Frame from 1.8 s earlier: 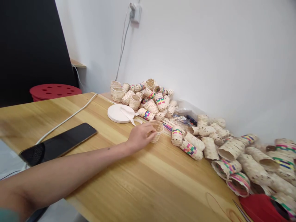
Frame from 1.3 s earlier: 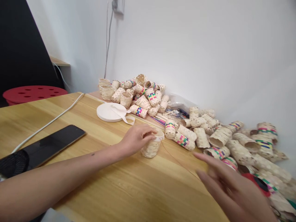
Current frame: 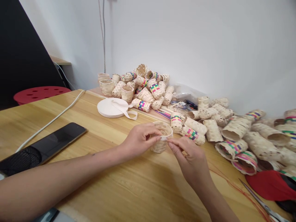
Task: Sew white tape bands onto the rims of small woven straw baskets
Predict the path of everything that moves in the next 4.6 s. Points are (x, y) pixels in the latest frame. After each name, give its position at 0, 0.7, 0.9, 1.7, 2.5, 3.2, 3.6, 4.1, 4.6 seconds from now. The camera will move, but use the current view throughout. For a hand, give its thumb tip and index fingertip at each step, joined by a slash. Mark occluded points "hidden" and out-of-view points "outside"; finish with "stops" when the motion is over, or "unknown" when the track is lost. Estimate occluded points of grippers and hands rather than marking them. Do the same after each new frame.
small woven straw basket with white tape rim: (161, 136) (162, 128) (164, 128) (165, 127) (163, 133) (164, 128) (168, 127) (168, 130) (162, 127)
needle with red thread: (220, 176) (220, 174) (222, 180) (220, 176) (221, 178) (220, 178) (230, 185) (223, 176) (225, 177)
left hand: (161, 137)/(164, 140) (160, 138)/(162, 140) (162, 141)/(162, 143) (162, 141)/(164, 141) (160, 135)/(161, 139) (160, 137)/(162, 140) (162, 142)/(164, 145) (165, 146)/(164, 149) (160, 139)/(161, 140)
right hand: (172, 144)/(166, 142) (170, 145)/(165, 144) (169, 145)/(165, 147) (166, 145)/(164, 146) (167, 146)/(162, 142) (167, 146)/(162, 143) (167, 149)/(164, 150) (168, 147)/(167, 155) (167, 144)/(171, 147)

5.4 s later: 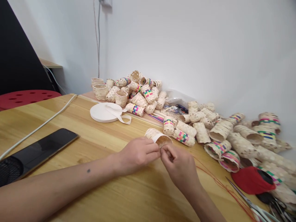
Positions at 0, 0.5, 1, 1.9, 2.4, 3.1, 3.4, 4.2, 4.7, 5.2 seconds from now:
small woven straw basket with white tape rim: (159, 139) (166, 152) (155, 152) (167, 123) (205, 123) (248, 143) (203, 145) (164, 169) (162, 167) (155, 160)
needle with red thread: (210, 175) (199, 187) (189, 156) (174, 146) (167, 171) (164, 125) (137, 147) (116, 136) (182, 163) (167, 163)
left hand: (160, 157)/(156, 158) (159, 160)/(157, 163) (155, 152)/(154, 155) (163, 149)/(164, 139) (147, 143)/(146, 150) (93, 87)/(95, 102) (105, 107)/(107, 97) (166, 176)/(169, 175) (161, 173)/(164, 176) (155, 163)/(159, 164)
right hand: (164, 150)/(164, 157) (191, 125)/(192, 129) (245, 121)/(236, 123) (175, 135)/(172, 138) (205, 136)/(204, 134) (256, 154)/(252, 152) (225, 157)/(220, 157) (175, 177)/(174, 180) (188, 149)/(189, 153) (202, 132)/(196, 125)

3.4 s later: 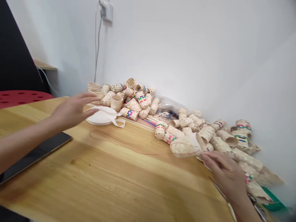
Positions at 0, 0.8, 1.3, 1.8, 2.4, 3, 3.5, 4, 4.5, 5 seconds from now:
small woven straw basket with white tape rim: (187, 146) (153, 166) (151, 164) (145, 157) (142, 154) (140, 154) (139, 158) (138, 157) (142, 156) (152, 143)
needle with red thread: (129, 147) (111, 137) (168, 162) (156, 163) (171, 152) (146, 168) (176, 151) (183, 151) (156, 153) (159, 149)
left hand: (102, 110)/(105, 101) (153, 171)/(157, 170) (149, 169)/(152, 171) (145, 160)/(148, 162) (143, 157)/(145, 159) (142, 154)/(144, 156) (141, 158)/(143, 161) (140, 156)/(142, 158) (143, 153)/(149, 151) (146, 151)/(144, 156)
right hand: (203, 155)/(201, 156) (162, 172)/(161, 175) (174, 148)/(175, 153) (185, 134)/(182, 129) (190, 123)/(193, 129) (148, 153)/(149, 158) (203, 118)/(207, 123) (203, 123)/(209, 127) (153, 155)/(149, 155) (167, 154)/(161, 145)

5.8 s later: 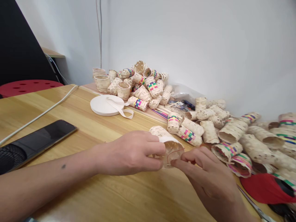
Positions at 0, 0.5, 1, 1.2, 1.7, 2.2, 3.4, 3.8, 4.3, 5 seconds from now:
small woven straw basket with white tape rim: (167, 147) (168, 153) (170, 165) (170, 165) (169, 169) (169, 172) (165, 175) (162, 161) (148, 123) (150, 127)
needle with red thread: (169, 159) (170, 161) (169, 172) (170, 171) (166, 180) (166, 181) (165, 191) (172, 155) (164, 148) (155, 141)
left hand: (164, 163)/(156, 165) (162, 162)/(150, 167) (159, 171)/(157, 179) (158, 171)/(157, 179) (159, 179)/(161, 184) (161, 180)/(164, 186) (167, 179)/(165, 180) (168, 160)/(168, 160) (148, 123)/(147, 128) (151, 125)/(151, 130)
right hand: (184, 162)/(173, 166) (185, 164)/(171, 169) (185, 169)/(174, 178) (183, 168)/(172, 177) (176, 171)/(171, 184) (178, 171)/(171, 183) (175, 171)/(175, 176) (173, 165)/(164, 168) unknown

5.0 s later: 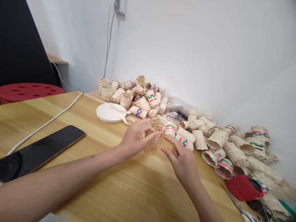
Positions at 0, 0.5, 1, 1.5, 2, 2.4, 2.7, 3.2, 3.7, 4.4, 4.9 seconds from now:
small woven straw basket with white tape rim: (154, 134) (153, 131) (158, 135) (162, 134) (160, 134) (160, 135) (159, 135) (160, 137) (165, 131) (162, 144) (164, 159)
needle with red thread: (157, 146) (181, 162) (178, 168) (165, 149) (175, 155) (185, 161) (183, 161) (165, 150) (175, 153) (166, 157) (176, 163)
left hand: (155, 132)/(155, 136) (153, 131)/(152, 135) (160, 138)/(157, 141) (161, 144)/(157, 148) (160, 143)/(156, 146) (158, 143)/(156, 146) (158, 143)/(156, 146) (160, 144)/(158, 147) (162, 143)/(161, 147) (163, 147)/(173, 137) (169, 150)/(173, 149)
right hand: (164, 148)/(166, 140) (190, 174)/(190, 180) (199, 185)/(195, 176) (167, 149)/(166, 153) (186, 144)/(184, 152) (215, 141)/(214, 149) (200, 140)/(198, 146) (167, 151)/(164, 147) (184, 151)/(181, 153) (171, 149)/(169, 154) (177, 147)/(175, 152)

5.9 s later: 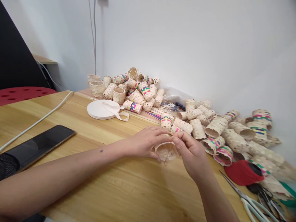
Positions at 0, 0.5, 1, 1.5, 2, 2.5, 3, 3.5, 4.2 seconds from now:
small woven straw basket with white tape rim: (166, 149) (166, 147) (162, 147) (151, 123) (156, 133) (163, 138) (162, 145) (158, 145) (158, 151)
needle with red thread: (167, 154) (172, 149) (169, 146) (165, 147) (161, 142) (158, 152) (172, 156) (179, 151) (170, 151)
left hand: (162, 160)/(173, 141) (160, 146)/(161, 138) (155, 138)/(153, 139) (141, 120)/(141, 122) (156, 133)/(152, 135) (164, 149)/(166, 121) (162, 154)/(173, 131) (158, 159)/(169, 128) (165, 161)/(166, 154)
right hand: (173, 137)/(172, 145) (174, 135)/(175, 143) (170, 134)/(172, 146) (170, 145)/(172, 146) (162, 132)/(160, 134) (165, 142)/(168, 147) (186, 154)/(181, 143) (182, 148)/(187, 158) (180, 142)/(176, 152)

